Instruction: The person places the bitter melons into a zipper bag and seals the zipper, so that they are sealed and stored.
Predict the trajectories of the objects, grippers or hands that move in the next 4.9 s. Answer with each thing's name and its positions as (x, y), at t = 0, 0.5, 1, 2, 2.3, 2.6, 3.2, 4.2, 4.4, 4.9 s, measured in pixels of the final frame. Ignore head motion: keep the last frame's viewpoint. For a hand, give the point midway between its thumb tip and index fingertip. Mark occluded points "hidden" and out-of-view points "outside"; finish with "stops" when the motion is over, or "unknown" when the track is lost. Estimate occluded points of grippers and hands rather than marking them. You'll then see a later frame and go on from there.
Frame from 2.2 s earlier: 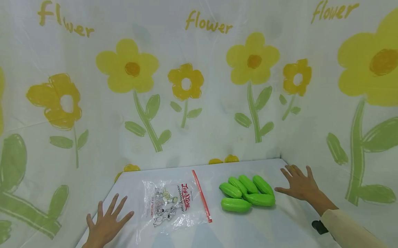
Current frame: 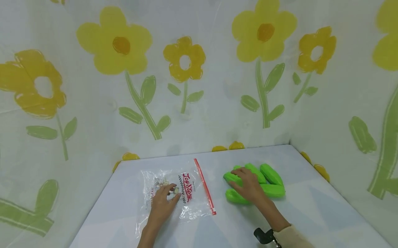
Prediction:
clear zipper bag with red seal: (177, 192) (177, 192) (177, 192) (174, 196) (174, 196) (174, 197) (174, 196) (167, 198) (167, 198) (171, 199)
left hand: (177, 191) (182, 189) (187, 188) (191, 193) (191, 194) (191, 194) (195, 189) (187, 185) stops
right hand: (229, 179) (215, 180) (204, 183) (206, 186) (206, 187) (205, 187) (200, 189) (201, 191) (201, 189) (208, 177)

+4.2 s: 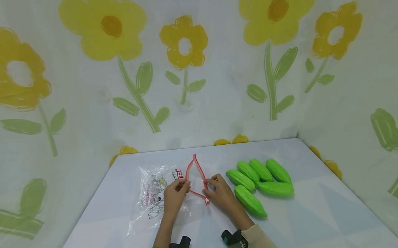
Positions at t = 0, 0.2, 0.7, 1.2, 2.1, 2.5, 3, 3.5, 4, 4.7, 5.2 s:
green bitter melon: (251, 201) (251, 201) (251, 201) (251, 201) (251, 201) (248, 203) (246, 202) (243, 187) (231, 173) (212, 164) (204, 161)
right hand: (202, 188) (202, 186) (210, 174) (224, 168) (248, 195) (250, 203) (251, 204) (250, 190) (237, 175) (218, 168) (210, 166)

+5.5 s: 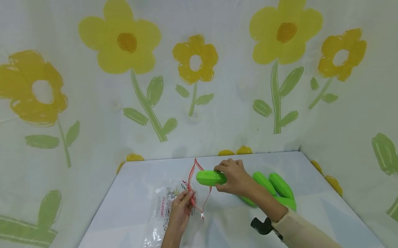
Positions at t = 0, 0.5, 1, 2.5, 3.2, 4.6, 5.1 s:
green bitter melon: (211, 178) (209, 178) (203, 187) stops
green bitter melon: (248, 200) (248, 200) (248, 200) (248, 200) (244, 191) (233, 181) (224, 183)
right hand: (214, 180) (210, 181) (203, 180) (248, 193) (249, 196) (238, 187) (228, 186)

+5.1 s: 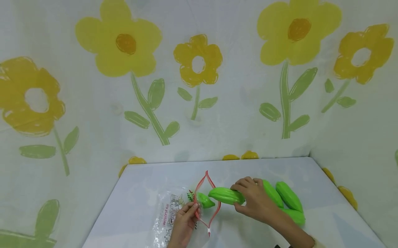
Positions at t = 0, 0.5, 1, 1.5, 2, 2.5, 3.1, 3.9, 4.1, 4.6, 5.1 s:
green bitter melon: (226, 196) (219, 192) (214, 191) (207, 191) (204, 189) (203, 191) (205, 193) stops
green bitter melon: (291, 217) (291, 217) (291, 217) (291, 217) (291, 217) (291, 217) (291, 217) (291, 217) (291, 217) (286, 228) (284, 229)
right hand: (231, 198) (223, 194) (216, 192) (210, 192) (206, 190) (208, 193) (236, 198) (270, 208) (278, 211) (288, 220) (289, 220)

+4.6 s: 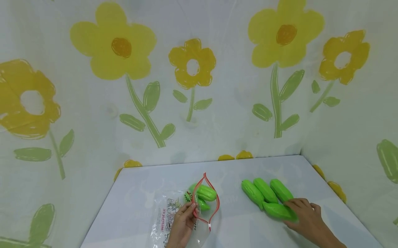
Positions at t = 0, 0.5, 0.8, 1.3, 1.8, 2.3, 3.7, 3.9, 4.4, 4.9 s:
green bitter melon: (280, 211) (279, 212) (275, 209) (266, 203) (254, 202) (243, 200) (217, 204) (214, 205) (210, 206) (208, 205)
right hand: (283, 216) (284, 216) (280, 212) (270, 207) (257, 205) (246, 201) (220, 206) (217, 207) (211, 209) (208, 208)

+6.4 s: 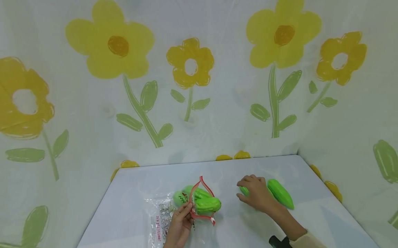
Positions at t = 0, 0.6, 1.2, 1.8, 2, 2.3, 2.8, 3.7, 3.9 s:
green bitter melon: (245, 191) (245, 191) (250, 191) (249, 191) (249, 192) (248, 194) (248, 193) (240, 204) (239, 204)
right hand: (236, 193) (252, 191) (253, 193) (252, 194) (253, 195) (252, 196) (253, 199) (242, 210) (241, 208)

